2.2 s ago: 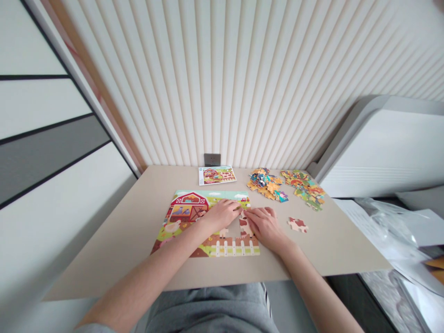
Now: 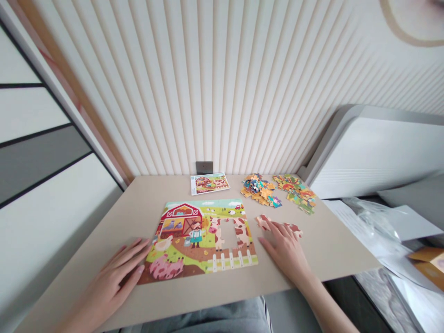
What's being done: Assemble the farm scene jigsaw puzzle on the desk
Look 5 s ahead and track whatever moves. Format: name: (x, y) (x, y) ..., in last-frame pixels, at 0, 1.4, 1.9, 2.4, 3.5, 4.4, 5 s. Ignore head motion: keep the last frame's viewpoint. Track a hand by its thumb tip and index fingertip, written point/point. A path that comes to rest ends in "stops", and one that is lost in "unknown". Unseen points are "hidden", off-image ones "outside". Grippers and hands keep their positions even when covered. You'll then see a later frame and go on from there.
cow belly puzzle piece: (264, 222) (228, 228) (235, 235) (238, 234) (237, 233) (235, 234) (230, 237)
right hand: (264, 238)/(264, 223) (235, 232)/(228, 214) (237, 244)/(237, 228) (240, 241)/(241, 223) (243, 238)/(238, 220) (239, 242)/(234, 223) (237, 243)/(228, 224)

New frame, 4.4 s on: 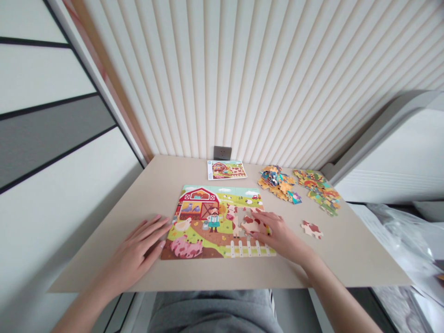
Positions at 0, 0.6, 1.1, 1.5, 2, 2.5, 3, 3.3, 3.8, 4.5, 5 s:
cow back puzzle piece: (312, 229) (312, 229) (312, 229) (312, 229) (312, 229) (312, 229) (312, 229) (312, 229) (313, 230) (250, 218) (245, 215)
right hand: (255, 234)/(251, 213) (253, 234)/(245, 214) (250, 235)/(241, 218) (250, 236)/(241, 217) (248, 239)/(243, 220) (252, 237)/(243, 219) (252, 236)/(243, 221) (273, 231)/(266, 220) (317, 238)/(316, 223) (256, 222)/(252, 208) (251, 220)/(246, 208)

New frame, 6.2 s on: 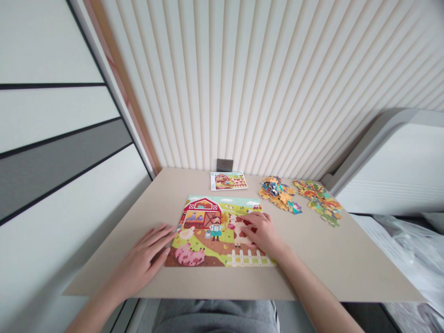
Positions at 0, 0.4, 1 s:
left hand: (168, 252)/(177, 233) (169, 252)/(177, 233) (176, 233)/(188, 218)
right hand: (244, 227)/(238, 220) (253, 226)/(247, 222) (263, 226)/(258, 216)

